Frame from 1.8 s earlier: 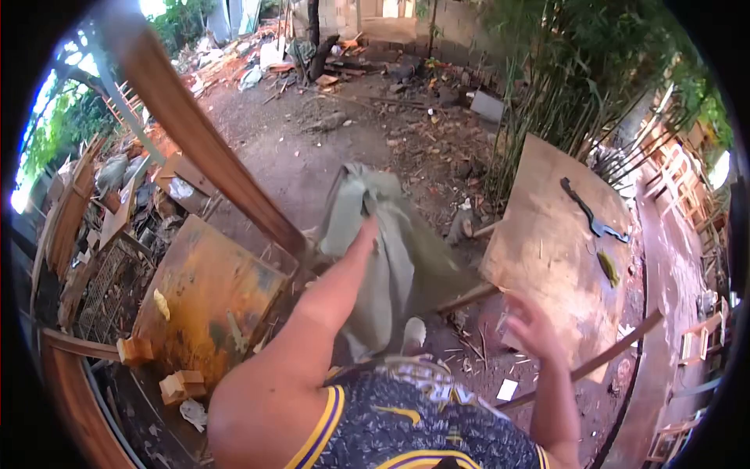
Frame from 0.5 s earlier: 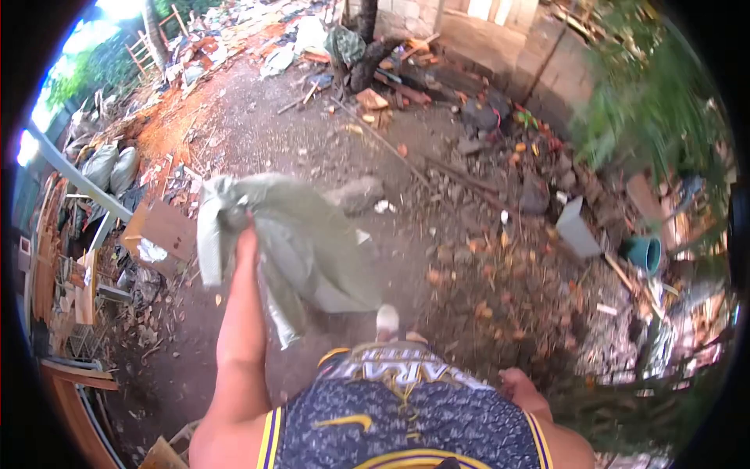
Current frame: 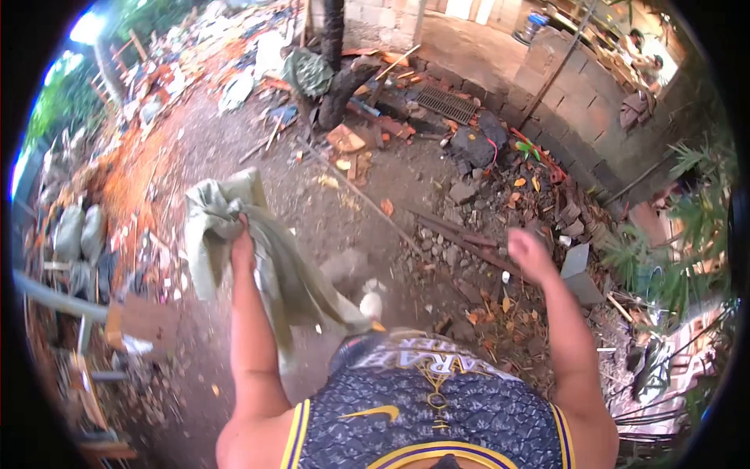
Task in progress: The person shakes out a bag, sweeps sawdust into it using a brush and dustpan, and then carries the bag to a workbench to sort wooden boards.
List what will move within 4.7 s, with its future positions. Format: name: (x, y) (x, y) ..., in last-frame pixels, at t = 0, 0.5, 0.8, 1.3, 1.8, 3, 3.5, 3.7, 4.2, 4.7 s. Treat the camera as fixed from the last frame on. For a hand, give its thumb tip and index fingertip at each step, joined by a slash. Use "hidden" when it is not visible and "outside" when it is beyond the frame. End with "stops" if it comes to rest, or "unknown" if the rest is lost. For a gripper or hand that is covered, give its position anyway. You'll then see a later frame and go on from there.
green woven sack: (264, 252) (385, 81) (440, 44) (470, 15) (494, 10) outside outside outside outside outside
left hand: (238, 214)/(234, 216) (385, 53)/(374, 58) (438, 23)/(434, 33) (474, 10)/(473, 16) (463, 10)/(463, 11) outside outside outside outside outside
right hand: (511, 247)/(511, 233) (501, 247)/(506, 252) (477, 84)/(484, 78) (491, 20)/(492, 19) (510, 14)/(513, 14) outside outside outside outside outside

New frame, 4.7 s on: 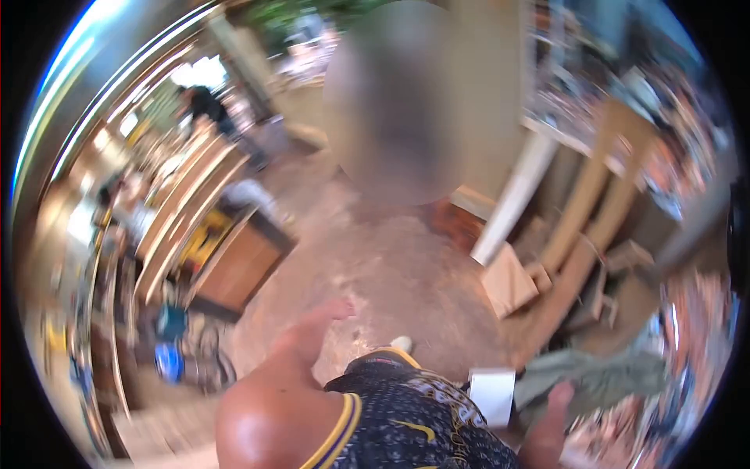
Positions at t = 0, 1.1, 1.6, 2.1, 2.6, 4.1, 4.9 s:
left hand: (358, 314)/(355, 310) (243, 378)/(244, 379) (207, 328)/(208, 332) (181, 200)/(180, 198) (201, 179)/(201, 187) (207, 169)/(207, 172) (209, 166)/(207, 169)
right hand: (556, 391)/(559, 387) (315, 323)/(320, 329) (287, 268)/(291, 263) (292, 226)/(298, 223) (326, 179)/(331, 180) (203, 144)/(202, 143) (198, 147)/(194, 144)

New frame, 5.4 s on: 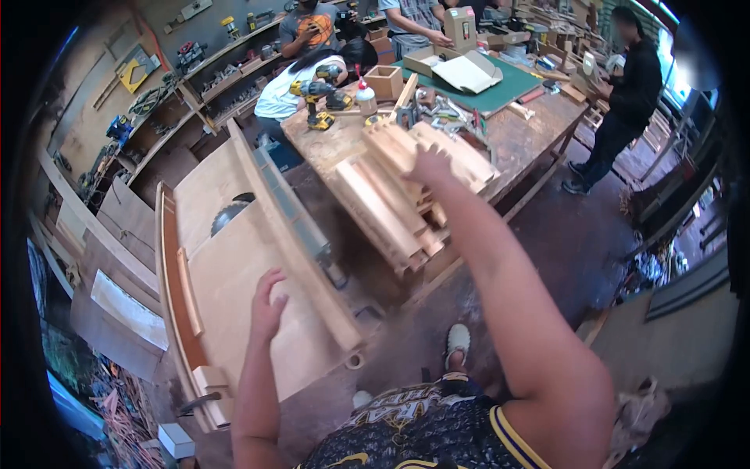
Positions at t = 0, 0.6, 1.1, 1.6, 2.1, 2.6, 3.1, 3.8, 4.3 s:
wide board with pocket holes: (396, 148) (392, 179) (396, 228) (440, 248) (448, 269) (462, 237) (515, 156) (509, 157) (512, 145)
metal locking C-clamp: hidden (486, 125) (485, 122) (487, 133) (534, 127) stops
left hand: (286, 295)/(283, 277) (402, 187)/(407, 189) (383, 229)/(402, 223) (426, 262)/(428, 244) (432, 289)/(428, 270) (435, 257)/(442, 232) (515, 167)/(514, 167) (497, 237)/(491, 234) (493, 204)/(485, 201)
right hand: (405, 179)/(422, 148) (423, 217)/(426, 177) (483, 146)/(485, 139) (492, 137)/(491, 134) (538, 133)/(536, 134) (523, 126)/(526, 120) (543, 181)/(526, 157) (519, 181)/(514, 159) (515, 166)/(514, 149)

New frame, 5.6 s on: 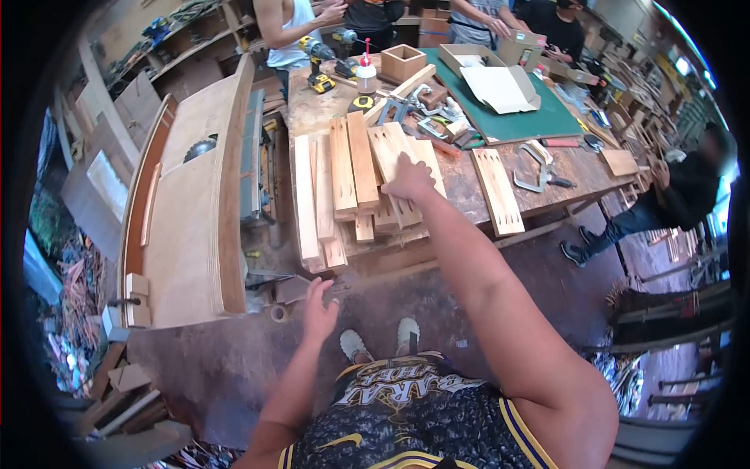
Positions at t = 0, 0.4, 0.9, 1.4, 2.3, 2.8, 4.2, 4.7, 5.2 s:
metal locking C-clamp: (541, 176) (541, 176) (541, 176) (541, 176) (541, 176) (541, 176) (541, 176) (548, 175) (573, 177)
bunch of wide pocket-hole boards: (395, 166) (488, 202) (499, 183) (501, 190) stops
narrow pocket-hole board: (429, 168) (429, 168) (429, 168) (433, 174) (441, 180) (452, 177) (509, 187) stops
left hand: (334, 301)/(330, 283) (349, 301)/(348, 281) (404, 302)/(396, 280) (404, 296)/(396, 274) (347, 296)/(343, 277) (366, 288)/(361, 269) (374, 277)/(372, 261) (498, 218)/(485, 203) (510, 201)/(493, 185)
right hand: (389, 192)/(411, 157) (503, 219)/(483, 198) (496, 203)/(509, 180) (422, 196)/(441, 173) (444, 189)/(440, 189) (465, 183)/(451, 185) (465, 206)/(463, 217) (533, 191)/(536, 179) (561, 192)/(563, 187)

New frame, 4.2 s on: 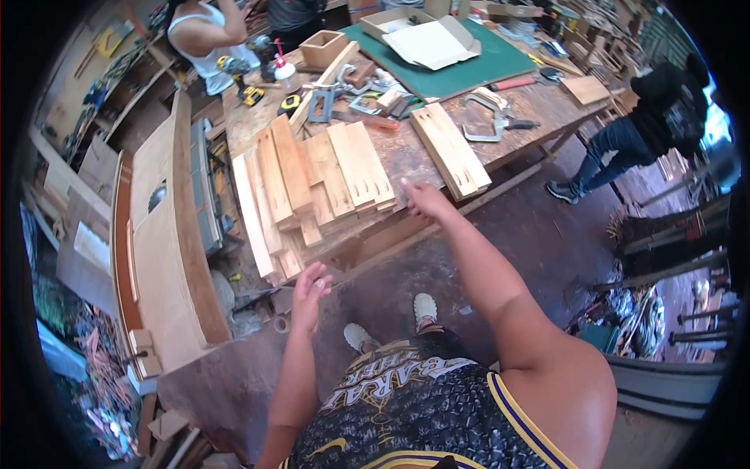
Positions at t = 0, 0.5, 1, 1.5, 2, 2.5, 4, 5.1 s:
metal locking C-clamp: (498, 121) (502, 121) (532, 117) (541, 109) stops
bunch of wide pocket-hole boards: (449, 152) (449, 152) (454, 150) (496, 128) stops
narrow pocket-hole board: (457, 145) (457, 145) (463, 142) (502, 118) stops
small stack of narrow boards: (370, 162) (370, 162) (370, 162) (370, 162) (370, 162) (370, 163) (380, 170) (450, 145)
left hand: (323, 281)/(319, 264) (447, 184)/(430, 170) (463, 160)/(441, 148) (496, 139)/(478, 128) (342, 235)/(325, 224) (341, 282)/(329, 268) (366, 210)/(360, 186) (444, 180)/(443, 181)
right hand: (404, 181)/(409, 192) (487, 142)/(489, 128) (523, 135)/(523, 129) (508, 122)/(508, 109) (392, 188)/(388, 198) (386, 186)/(387, 203) (397, 194)/(393, 205) (448, 164)/(462, 146)

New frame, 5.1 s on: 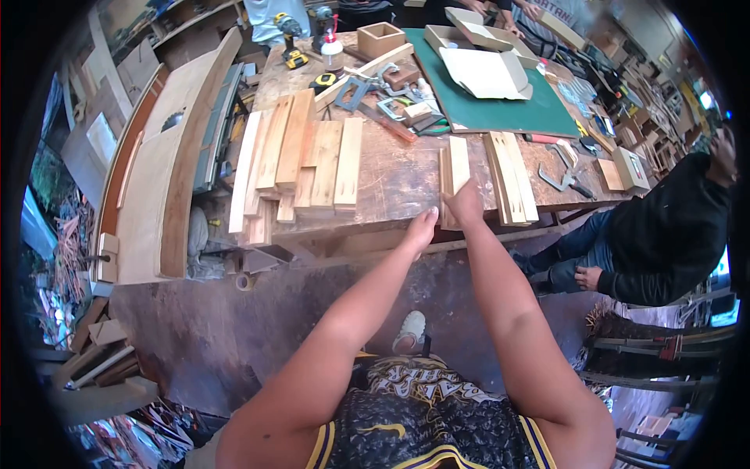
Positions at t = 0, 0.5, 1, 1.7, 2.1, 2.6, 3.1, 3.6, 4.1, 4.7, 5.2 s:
small stack of narrow boards: (456, 178) (438, 187) stops
bundle of narrow wooden slats: (348, 163) (348, 163) (348, 163) (348, 163) (349, 160) (356, 176) (330, 254) (140, 314) (117, 302) (125, 267) (142, 248)
left hand: (434, 210)/(435, 211) (298, 326)/(298, 325) (275, 319)/(275, 316) (273, 334)/(274, 327) (229, 333)/(232, 329) (202, 328)/(205, 326) (216, 341)/(222, 331) (143, 336)/(150, 312) (116, 311)/(123, 300) (120, 273)/(127, 266) (132, 255)/(136, 250)
right hand: (445, 195)/(467, 183) (418, 202)/(435, 192) (421, 200)/(460, 177) (345, 197)/(357, 203) (342, 193)/(359, 201) (350, 208)/(361, 213) (332, 304)/(342, 283) (155, 360)/(159, 340) (122, 327)/(120, 313) (126, 290)/(129, 278) (145, 266)/(153, 260)

